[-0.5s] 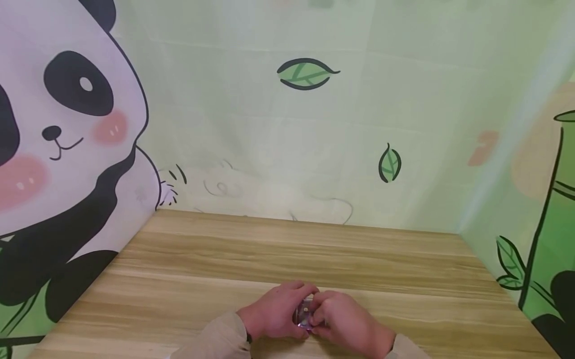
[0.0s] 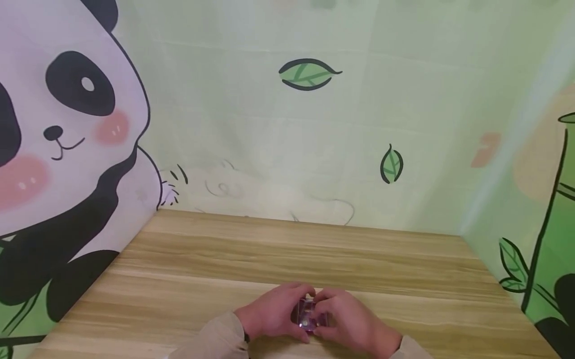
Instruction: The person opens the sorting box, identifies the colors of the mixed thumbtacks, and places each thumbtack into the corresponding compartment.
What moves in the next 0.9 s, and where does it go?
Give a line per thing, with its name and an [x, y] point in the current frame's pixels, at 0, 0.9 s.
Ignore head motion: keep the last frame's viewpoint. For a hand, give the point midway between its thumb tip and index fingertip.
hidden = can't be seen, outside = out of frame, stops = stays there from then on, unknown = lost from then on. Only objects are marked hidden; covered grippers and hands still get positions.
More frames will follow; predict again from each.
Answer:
right hand: [307, 316] [315, 308]

